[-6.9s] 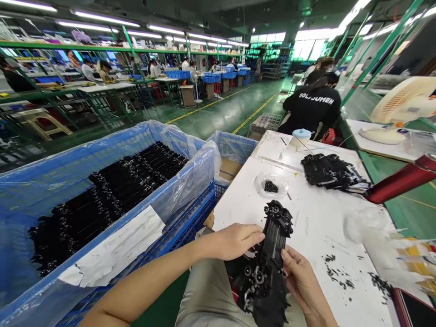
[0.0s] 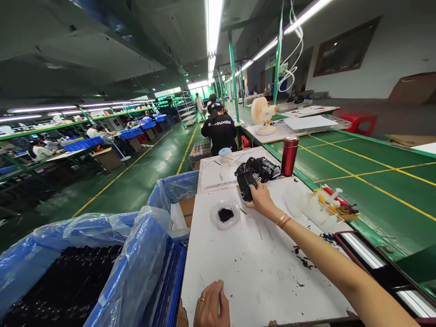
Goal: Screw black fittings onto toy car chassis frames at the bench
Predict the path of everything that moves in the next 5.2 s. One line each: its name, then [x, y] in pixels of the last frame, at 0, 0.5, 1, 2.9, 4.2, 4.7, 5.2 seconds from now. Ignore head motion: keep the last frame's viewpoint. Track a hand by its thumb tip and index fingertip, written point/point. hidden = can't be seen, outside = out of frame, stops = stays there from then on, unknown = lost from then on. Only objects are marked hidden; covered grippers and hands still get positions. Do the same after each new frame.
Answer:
black toy car chassis: [247, 186] [267, 280] [260, 290] [259, 275] hidden hidden [258, 266]
clear syringe with blue tip: hidden hidden [354, 231] [310, 259] [283, 301] stops
left hand: [220, 291]/[222, 282] [252, 291]/[275, 284] [245, 301]/[274, 294] [244, 279]/[280, 284] unknown
right hand: [246, 201]/[251, 189] outside/[280, 283] [350, 230]/[348, 225] [310, 240]/[300, 233] outside outside outside

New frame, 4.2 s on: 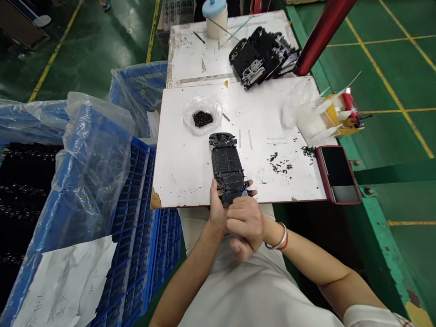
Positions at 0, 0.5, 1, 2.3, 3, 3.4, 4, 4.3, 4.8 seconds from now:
black toy car chassis: hidden hidden [228, 168] [226, 168] [236, 171] [240, 168] stops
clear syringe with blue tip: [244, 196] [244, 194] [245, 194] [242, 198] [320, 204] [296, 193] [292, 190] stops
right hand: [231, 244]/[239, 238] [230, 235]/[241, 232] [237, 233]/[243, 231] [243, 238]/[240, 233] [388, 199]/[340, 220] [334, 177]/[312, 200] [325, 176]/[304, 194] [323, 176]/[301, 194] [321, 176]/[299, 195]

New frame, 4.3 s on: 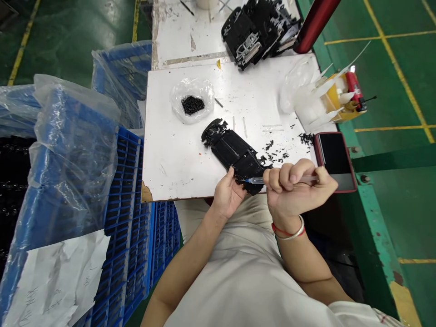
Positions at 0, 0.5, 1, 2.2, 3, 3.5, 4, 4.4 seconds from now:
black toy car chassis: [234, 155] [234, 155] [234, 156] [234, 156] [234, 156] [237, 158] [234, 162] [225, 165]
clear syringe with blue tip: [285, 180] [284, 180] [283, 182] [283, 183] [280, 193] [317, 178] [405, 141] outside
left hand: [232, 167]/[246, 163] [232, 167]/[246, 164] [232, 167]/[247, 164] [232, 167]/[247, 165] [233, 166]/[245, 164] [232, 167]/[244, 165] [233, 171]/[242, 166] [235, 194]/[210, 175]
right hand: [320, 163]/[295, 184] [317, 164]/[293, 185] [318, 167]/[290, 189] [320, 169]/[290, 191] [324, 175]/[276, 205] [376, 153]/[351, 184] outside outside

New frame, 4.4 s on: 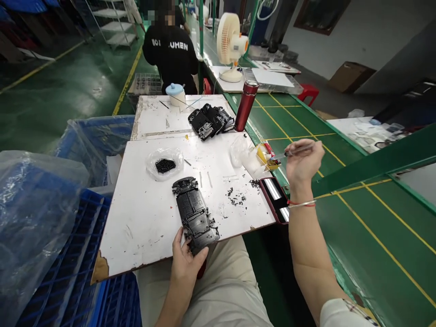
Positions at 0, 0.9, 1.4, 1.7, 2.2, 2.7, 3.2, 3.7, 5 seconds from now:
black toy car chassis: [195, 214] [193, 207] [194, 204] [194, 204] [194, 204] [194, 204] [195, 203] [204, 218] [203, 223]
clear syringe with blue tip: [293, 153] [268, 155] stops
left hand: [204, 243]/[181, 228] [199, 238]/[182, 221] [200, 236]/[183, 218] [199, 245]/[195, 227] [210, 267]/[221, 260] [202, 261]/[212, 257] [199, 235]/[205, 232] [219, 219]/[222, 220] [217, 221]/[219, 224]
right hand: [321, 140]/[299, 147] [245, 201]/[244, 201] [236, 203]/[236, 206] [230, 223]/[229, 224] [215, 262]/[218, 255] [219, 241]/[219, 239] [216, 226]/[214, 224] [231, 227]/[231, 224] [230, 229]/[230, 226]

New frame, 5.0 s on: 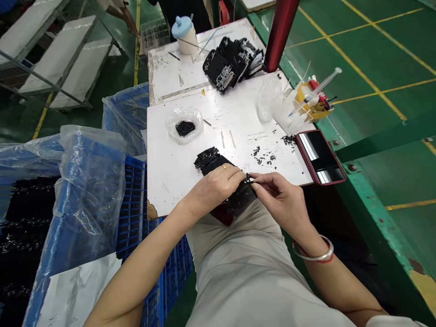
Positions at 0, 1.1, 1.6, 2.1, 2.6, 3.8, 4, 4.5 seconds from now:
left hand: [240, 177]/[242, 180] [234, 178]/[241, 177] [233, 177]/[239, 179] [235, 176]/[239, 178] [234, 175]/[236, 179] [232, 177]/[237, 177] [231, 178]/[235, 179] [226, 182]/[232, 172]

